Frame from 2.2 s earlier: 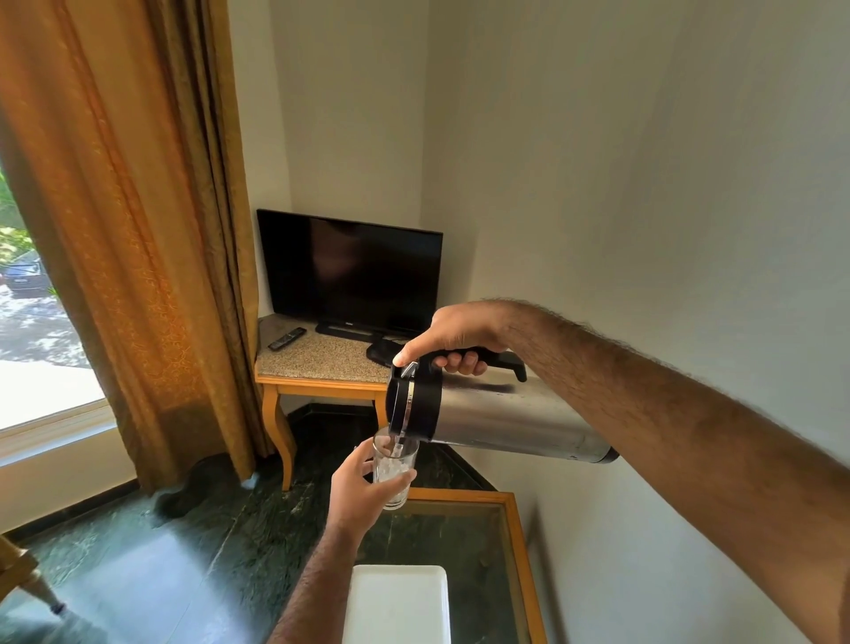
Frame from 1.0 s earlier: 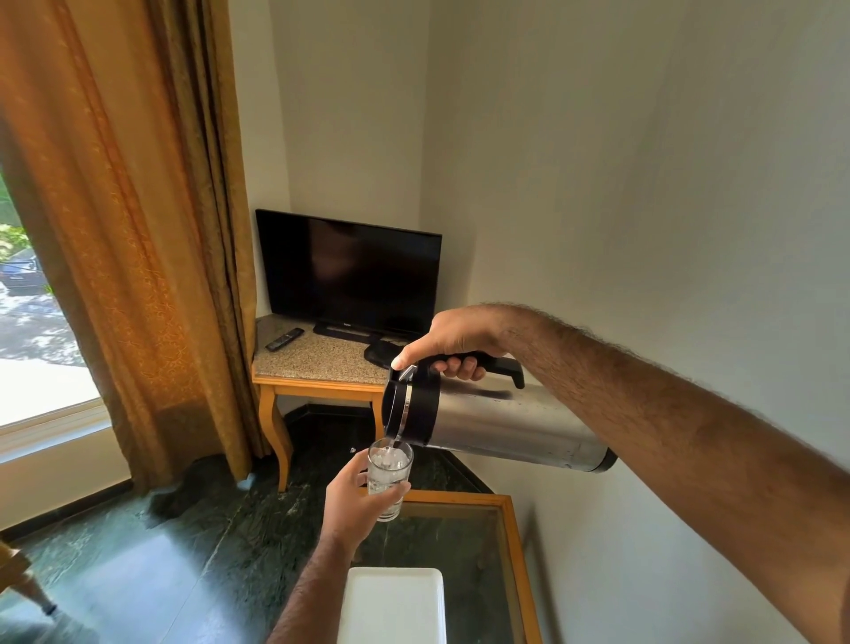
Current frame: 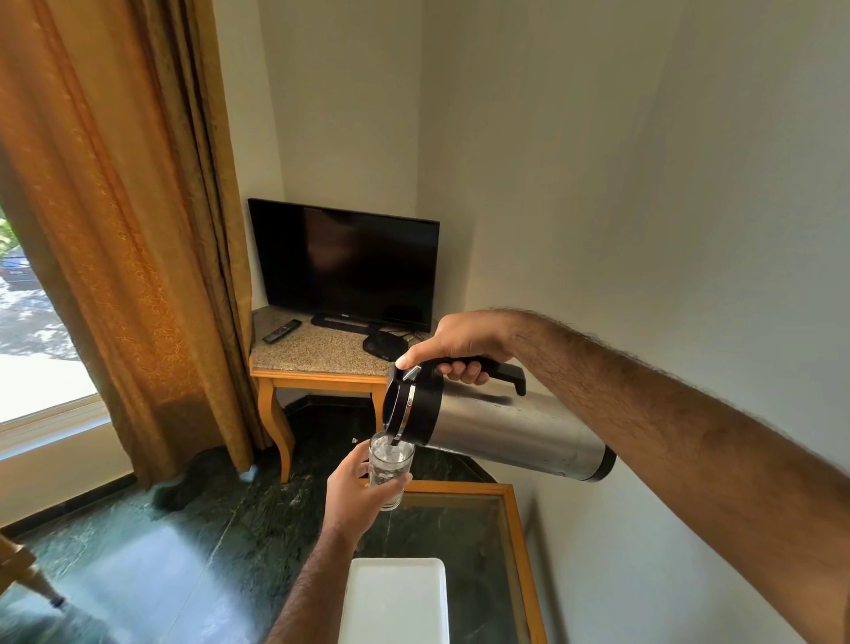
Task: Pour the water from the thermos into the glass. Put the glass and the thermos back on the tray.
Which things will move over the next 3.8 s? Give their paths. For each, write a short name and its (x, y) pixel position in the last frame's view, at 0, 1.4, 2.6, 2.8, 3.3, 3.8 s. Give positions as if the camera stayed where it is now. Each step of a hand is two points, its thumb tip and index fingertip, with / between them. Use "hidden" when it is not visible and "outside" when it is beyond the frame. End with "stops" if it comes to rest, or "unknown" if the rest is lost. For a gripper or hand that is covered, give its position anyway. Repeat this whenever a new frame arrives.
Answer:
clear drinking glass: (389, 470) (396, 481) (386, 594) stops
steel thermos with black lid: (495, 425) (470, 455) (480, 539) (479, 544) (481, 554) (484, 560)
left hand: (409, 478)/(386, 445) (417, 495)/(393, 466) (400, 609)/(385, 581) (401, 613)/(385, 586) stops
right hand: (400, 363)/(445, 367) (499, 410)/(503, 438) (511, 557)/(500, 564) (509, 563)/(499, 570) (511, 573)/(499, 583) (515, 584)/(502, 594)

